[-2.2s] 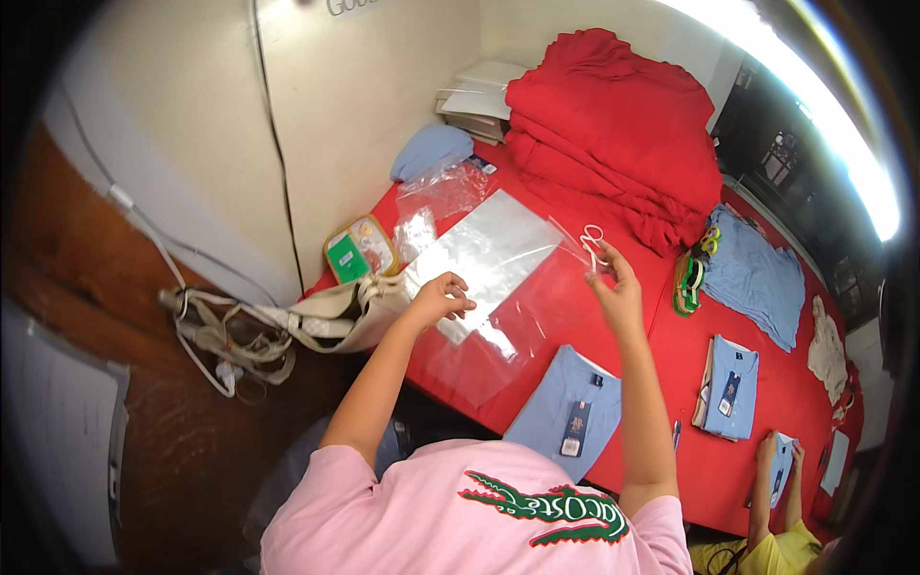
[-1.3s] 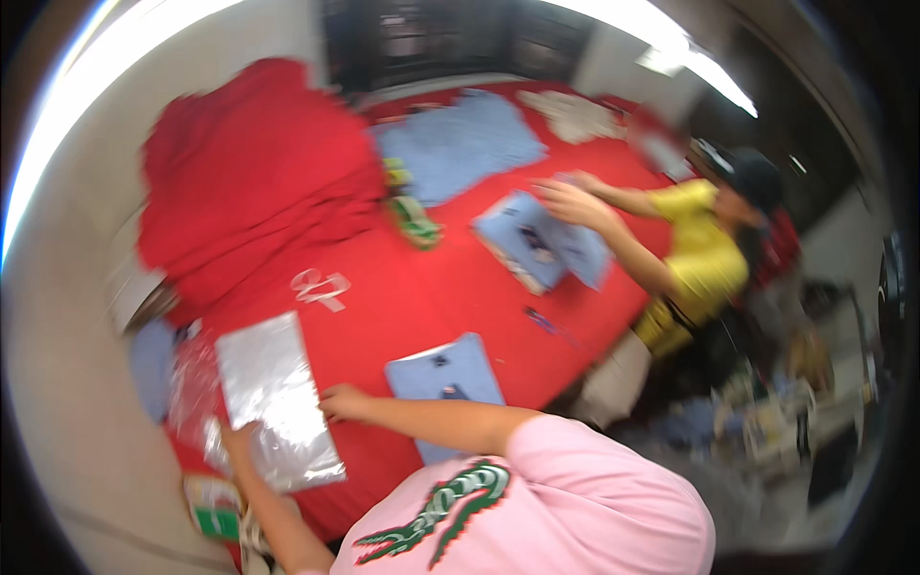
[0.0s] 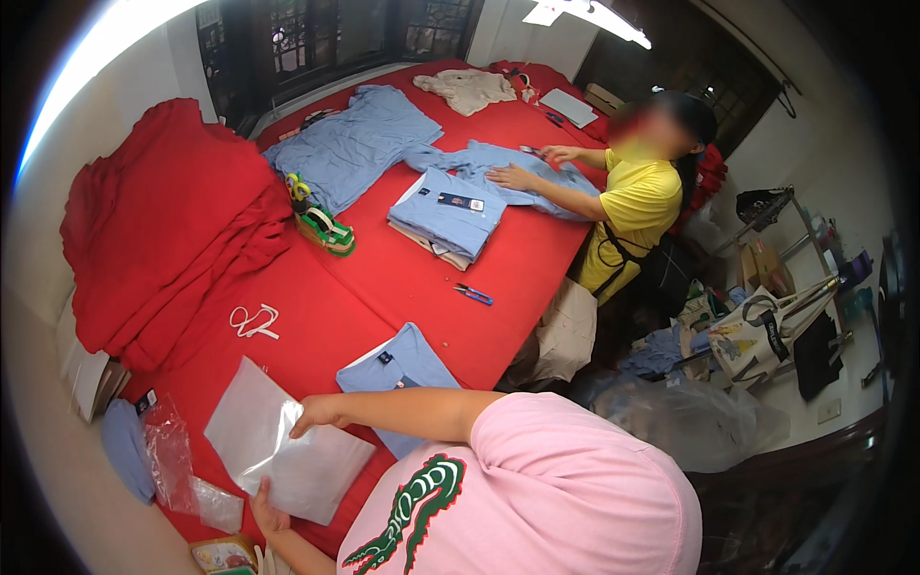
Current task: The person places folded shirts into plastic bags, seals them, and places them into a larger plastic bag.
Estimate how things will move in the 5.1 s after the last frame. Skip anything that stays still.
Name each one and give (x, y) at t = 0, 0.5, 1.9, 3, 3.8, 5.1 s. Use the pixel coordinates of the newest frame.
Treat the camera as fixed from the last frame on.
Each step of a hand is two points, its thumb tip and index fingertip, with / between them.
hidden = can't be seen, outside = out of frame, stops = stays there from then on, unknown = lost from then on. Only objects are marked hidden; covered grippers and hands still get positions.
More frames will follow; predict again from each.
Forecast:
stack of flat plastic bags: (285, 440) (201, 410) (298, 436) (78, 369) stops
crinkled clear plastic bag: (168, 453) (168, 453) (168, 453) (168, 453) (148, 408) (389, 359)
left hand: (264, 478)/(261, 466) (217, 483)/(207, 466) (294, 479)/(286, 459) (94, 399)/(88, 413) (149, 441)/(160, 438) (339, 409)/(350, 414)
right hand: (291, 437)/(284, 432) (261, 421)/(249, 413) (268, 378)/(274, 371) (412, 331)/(412, 334) (358, 332)/(351, 320) (451, 240)/(442, 246)

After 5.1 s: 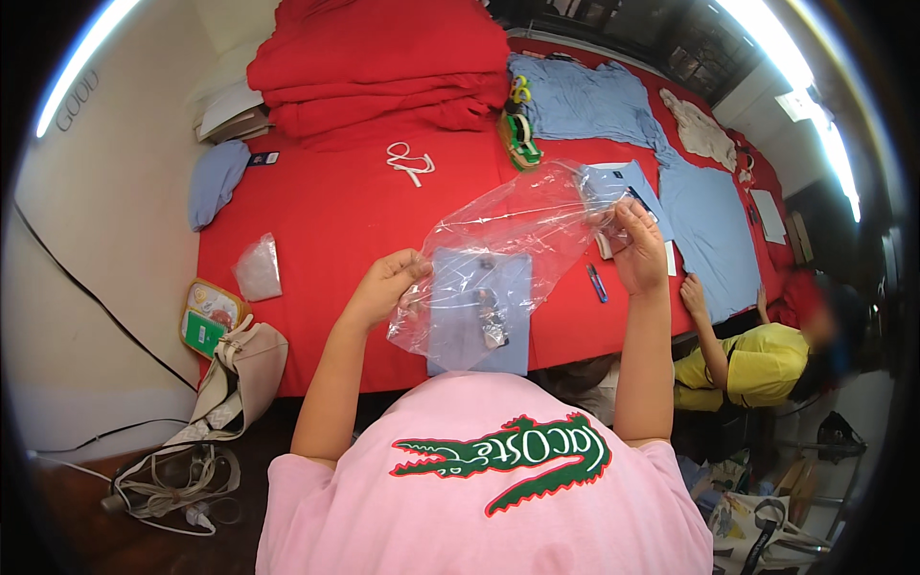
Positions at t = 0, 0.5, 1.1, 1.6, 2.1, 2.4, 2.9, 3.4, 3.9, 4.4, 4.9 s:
crinkled clear plastic bag: (503, 256) (564, 307) (519, 375) (527, 363) (486, 389) (482, 371) (494, 385) (490, 377) (496, 364) (499, 370) (493, 373)
folded light blue shirt with tag: (480, 309) (480, 309) (480, 309) (480, 309) (480, 309) (480, 309) (480, 309) (480, 309) (503, 323) (528, 345) (528, 345)
left hand: (427, 264)/(431, 276) (497, 349)/(500, 342) (482, 407)/(468, 390) (494, 364)/(485, 339) (452, 387)/(447, 385) (447, 370)/(441, 370) (439, 391)/(436, 388) (436, 361)/(434, 360) (456, 359)/(444, 335) (449, 352)/(441, 334) (439, 358)/(435, 354)
right hand: (622, 208)/(613, 206) (643, 261)/(630, 256) (556, 339)/(545, 349) (560, 331)/(550, 344) (527, 369)/(523, 379) (526, 345)/(526, 353) (532, 350)/(534, 350) (534, 326)/(533, 327) (541, 354)/(538, 347) (534, 325)/(535, 323) (530, 334)/(532, 327)

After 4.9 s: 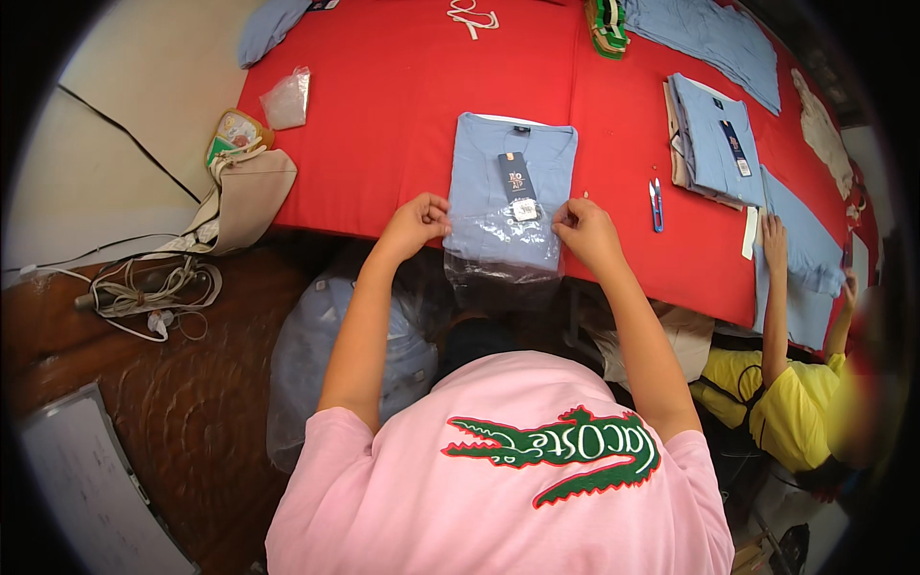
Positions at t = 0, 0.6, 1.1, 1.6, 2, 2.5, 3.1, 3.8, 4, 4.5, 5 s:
crinkled clear plastic bag: (502, 259) (507, 277) (506, 296) (507, 277) (522, 277) (523, 266) (517, 270) (516, 261) (514, 255) (512, 257) (505, 236)
folded light blue shirt with tag: (510, 193) (510, 193) (510, 193) (510, 193) (529, 212) (524, 207) (522, 207) (519, 200) (519, 201) (509, 192) (507, 173)
left hand: (447, 222)/(444, 216) (453, 271)/(450, 269) (447, 287)/(448, 280) (449, 248)/(445, 240) (470, 251)/(483, 213) (466, 247)/(475, 219) (470, 231)/(466, 224) (463, 227)/(455, 220) (461, 231)/(453, 226) (460, 211)/(449, 209) (460, 179)/(449, 178)
right hand: (558, 229)/(563, 223) (560, 257)/(567, 255) (561, 273)/(565, 265) (566, 248)/(573, 248) (574, 272)/(574, 272) (573, 229)/(577, 231) (572, 233)/(573, 233) (570, 213)/(576, 210) (565, 225)/(570, 220) (569, 204)/(571, 198) (568, 187)/(573, 182)

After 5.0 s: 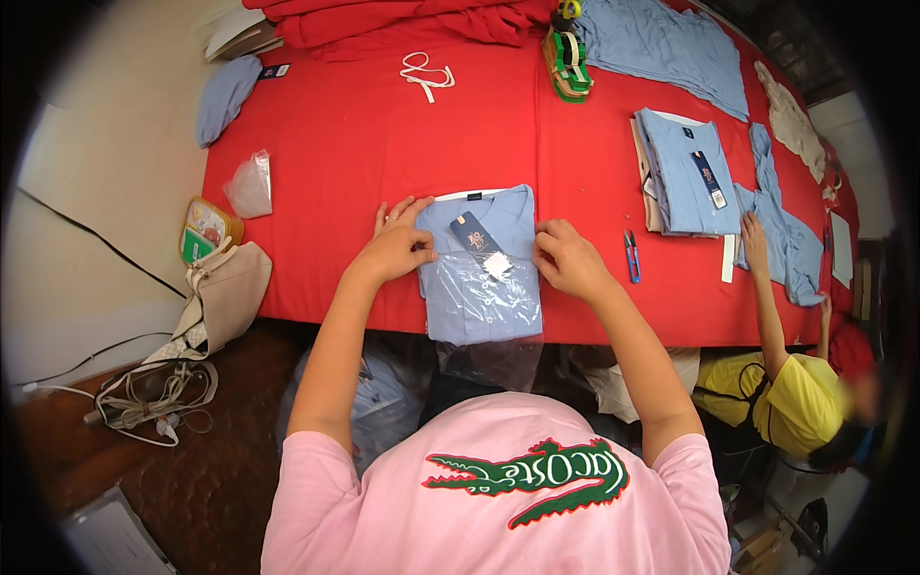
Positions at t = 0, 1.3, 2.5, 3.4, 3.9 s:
crinkled clear plastic bag: (486, 312) (482, 293) (478, 275) (486, 214) (482, 215)
folded light blue shirt with tag: (480, 264) (479, 256) (477, 277) (481, 184) (479, 183)
left hand: (435, 260)/(423, 260) (448, 240)/(442, 236) (428, 188)/(425, 191) (430, 331)/(422, 323) (488, 251)/(510, 217)
right hand: (543, 256)/(547, 250) (489, 248)/(481, 213) (497, 186)/(507, 185) (551, 350)/(541, 341) (510, 330)/(498, 299)

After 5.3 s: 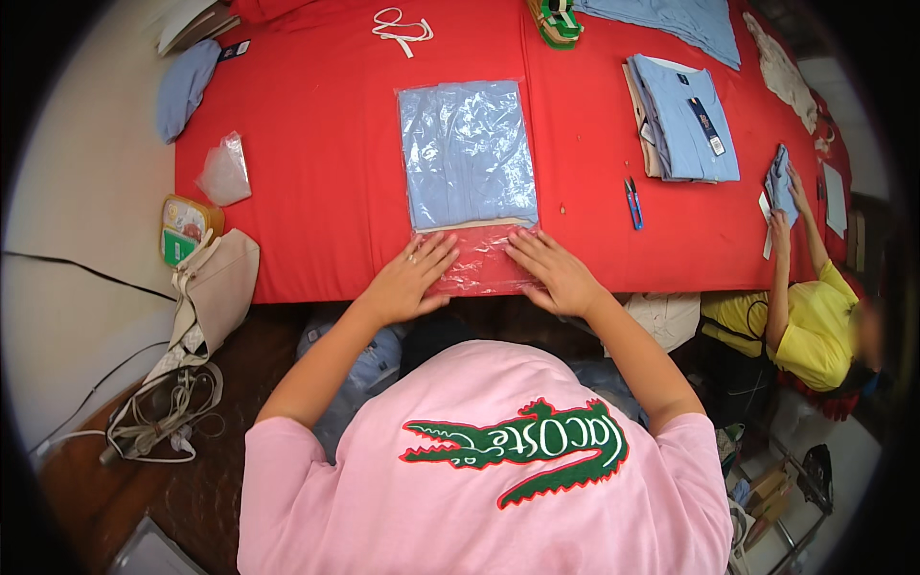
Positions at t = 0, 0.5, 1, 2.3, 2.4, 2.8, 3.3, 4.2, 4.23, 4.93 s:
crinkled clear plastic bag: (469, 184) (470, 202) (490, 196) (478, 219) (478, 219) (478, 217) (471, 198) (467, 170) (467, 167) (474, 165)
left hand: (443, 284)/(459, 246) (433, 296)/(442, 278) (452, 282)/(453, 253) (508, 335)/(500, 335) (505, 339)/(498, 342) (502, 311)/(492, 299) (452, 267)/(427, 245) (443, 197)/(434, 172) (452, 195)/(446, 165) (468, 210)/(456, 201)
right hand: (529, 274)/(511, 242) (536, 301)/(524, 274) (510, 291)/(511, 284) (541, 295)/(527, 278) (540, 296)/(529, 278) (535, 292)/(534, 283) (542, 239)/(538, 238) (533, 182)/(541, 170) (527, 187)/(533, 172) (509, 192)/(519, 181)

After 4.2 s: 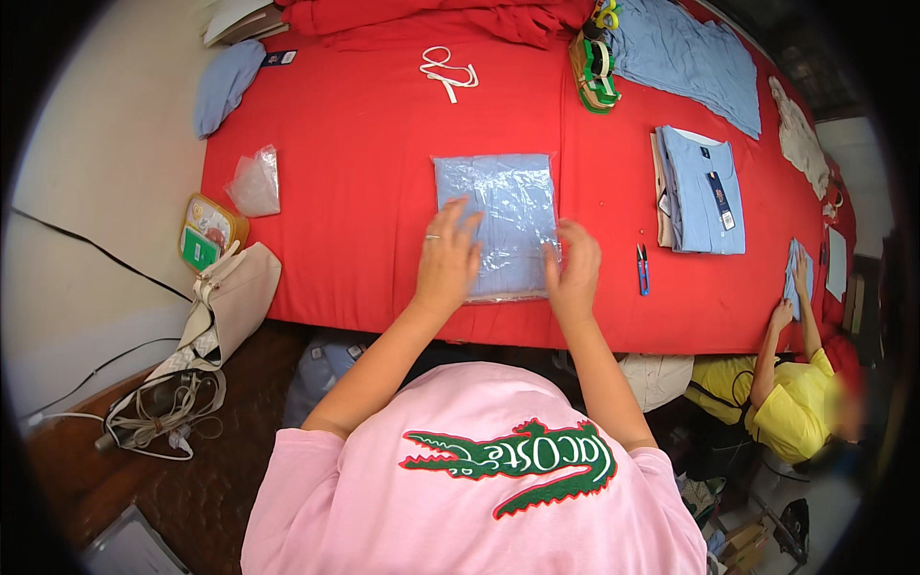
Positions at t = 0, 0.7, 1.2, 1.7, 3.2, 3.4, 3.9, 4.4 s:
crinkled clear plastic bag: (497, 226) (500, 227) (506, 216) (503, 206) (506, 204) (505, 232) (507, 231) (521, 268)
folded light blue shirt with tag: (497, 226) (501, 226) (506, 216) (504, 206) (505, 203) (505, 203) (510, 209) (506, 260)
left hand: (477, 246)/(476, 218) (489, 261)/(479, 251) (466, 232)/(477, 207) (498, 288)/(500, 235) (462, 250)/(456, 246) (450, 331)/(451, 329) (495, 159)/(490, 128) (448, 237)/(438, 221)
right hand: (548, 248)/(556, 235) (530, 250)/(541, 241) (554, 232)/(569, 210) (508, 270)/(521, 235) (573, 244)/(565, 244) (555, 305)/(543, 303) (530, 284)/(525, 283) (576, 301)/(572, 292)

